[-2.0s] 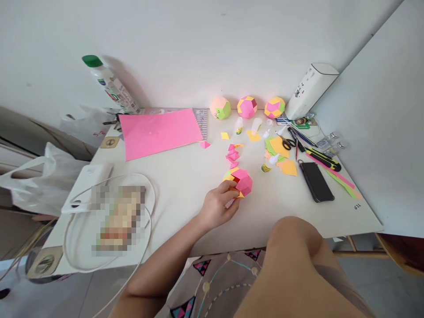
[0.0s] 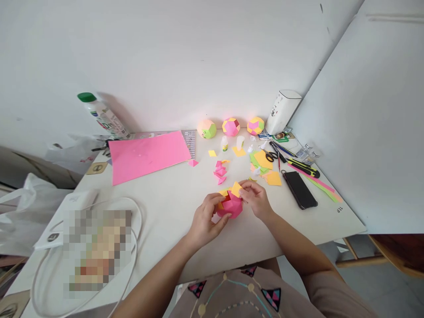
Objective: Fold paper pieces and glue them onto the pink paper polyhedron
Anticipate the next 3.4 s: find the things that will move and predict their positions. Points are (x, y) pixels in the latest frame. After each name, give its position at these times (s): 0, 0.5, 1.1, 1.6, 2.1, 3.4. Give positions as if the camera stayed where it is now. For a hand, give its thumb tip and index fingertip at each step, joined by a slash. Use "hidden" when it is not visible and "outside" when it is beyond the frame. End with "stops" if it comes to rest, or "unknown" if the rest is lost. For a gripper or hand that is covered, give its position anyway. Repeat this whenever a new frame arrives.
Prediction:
left hand: (228, 213)/(226, 199) (232, 218)/(217, 189) (232, 218)/(220, 189) (231, 218)/(222, 190) stops

